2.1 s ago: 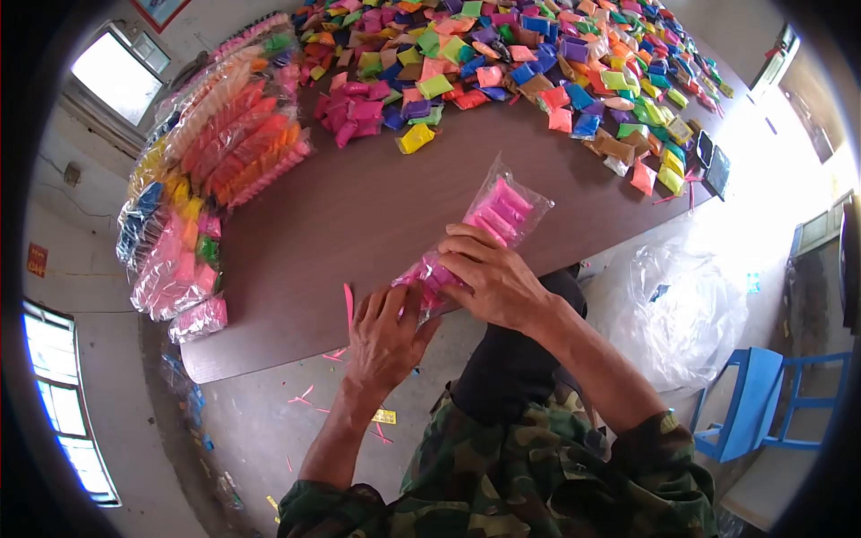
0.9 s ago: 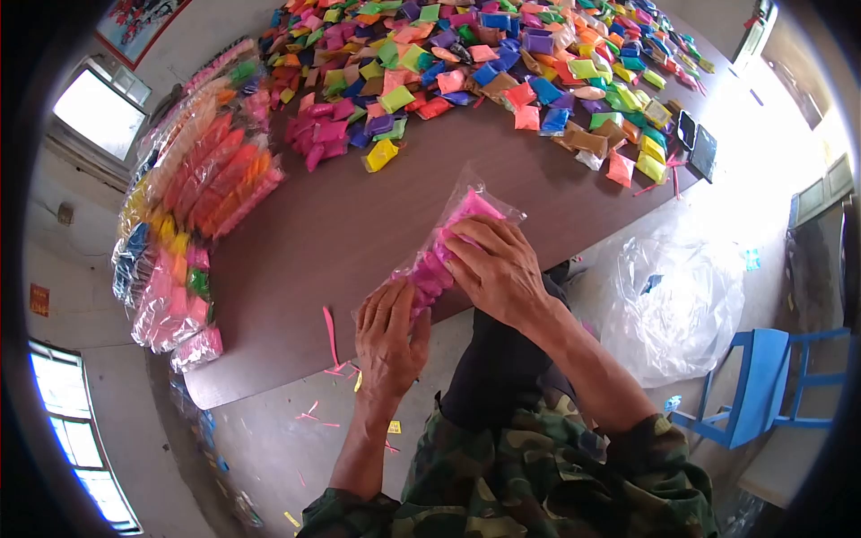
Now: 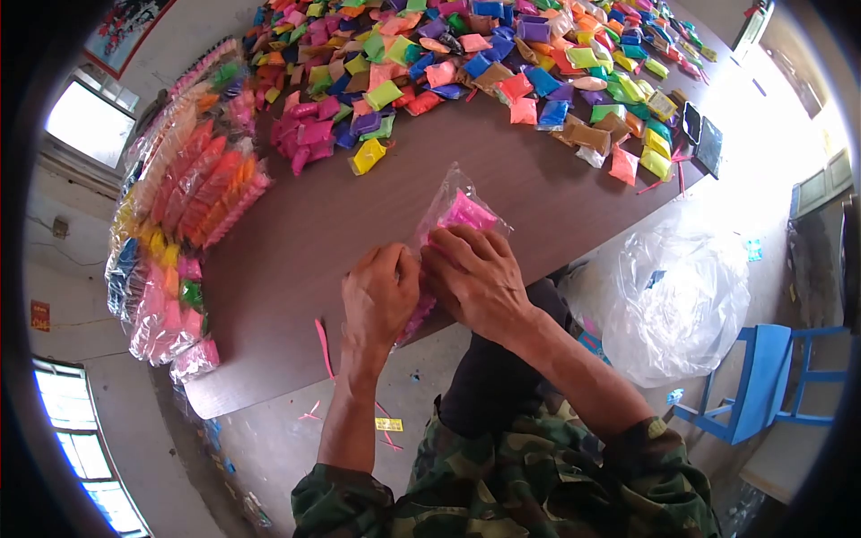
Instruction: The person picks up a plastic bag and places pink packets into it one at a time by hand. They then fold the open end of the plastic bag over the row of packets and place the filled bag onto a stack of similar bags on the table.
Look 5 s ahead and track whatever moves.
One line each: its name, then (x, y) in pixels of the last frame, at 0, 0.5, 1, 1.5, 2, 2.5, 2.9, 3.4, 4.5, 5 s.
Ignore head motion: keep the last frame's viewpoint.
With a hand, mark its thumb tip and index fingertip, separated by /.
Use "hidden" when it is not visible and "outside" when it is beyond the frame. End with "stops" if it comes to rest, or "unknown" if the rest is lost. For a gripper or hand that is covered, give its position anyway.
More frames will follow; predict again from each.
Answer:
clear plastic bag of pink packets: (421, 273) (424, 272) (433, 277) (435, 270) (440, 265) (440, 268) (444, 265) (448, 262) (442, 274) (431, 294)
left hand: (406, 252)/(404, 256) (411, 265)/(413, 251) (421, 291)/(428, 266) (428, 286)/(430, 269) (448, 269)/(442, 254) (444, 276)/(447, 266) (444, 272)/(444, 268) (445, 270)/(444, 267) (426, 304)/(420, 284) (395, 357)/(380, 338)
right hand: (440, 283)/(427, 252) (434, 281)/(428, 257) (452, 273)/(445, 242) (455, 228)/(448, 218) (460, 236)/(455, 226) (467, 193)/(480, 195) (481, 197)/(485, 207) (493, 209)/(495, 190) (499, 217)/(501, 217) (502, 224)/(506, 223)

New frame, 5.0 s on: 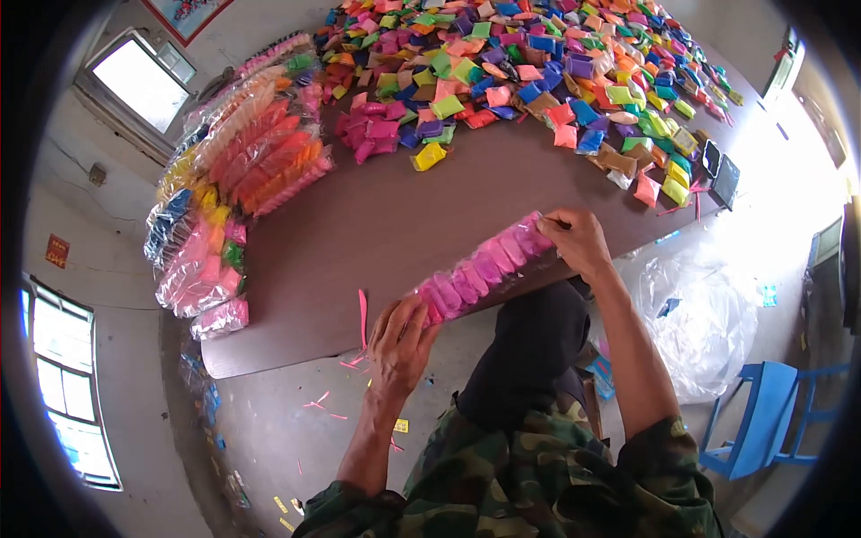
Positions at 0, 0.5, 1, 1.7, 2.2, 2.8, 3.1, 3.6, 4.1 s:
clear plastic bag of pink packets: (474, 274) (464, 278) (462, 280) (465, 265) (372, 255) (342, 262) (342, 265) (324, 273) (306, 284)
left hand: (433, 328)/(424, 305) (414, 317)/(398, 289) (411, 314)/(392, 291) (405, 290)/(389, 268) (317, 293)/(312, 281) (292, 284)/(294, 287) (292, 290)/(288, 282) (286, 312)/(280, 293) (274, 324)/(259, 307)
right hand: (540, 225)/(544, 226) (540, 236)/(544, 236) (538, 247)/(544, 247) (546, 240)/(549, 244) (435, 219)/(440, 225) (393, 228)/(400, 233) (392, 230)/(396, 232) (376, 230)/(376, 230) (359, 254)/(358, 248)

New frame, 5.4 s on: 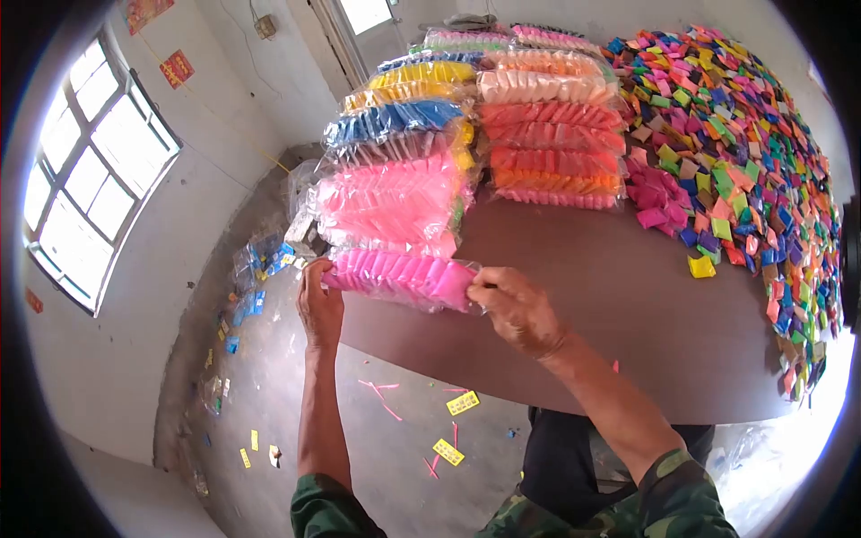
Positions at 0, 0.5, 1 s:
clear plastic bag of pink packets: (400, 276) (381, 266) (378, 273)
left hand: (330, 282)/(328, 265) (328, 263)/(325, 253) (325, 273)/(322, 263)
right hand: (487, 302)/(475, 294) (448, 291)/(438, 284) (445, 297)/(434, 288)

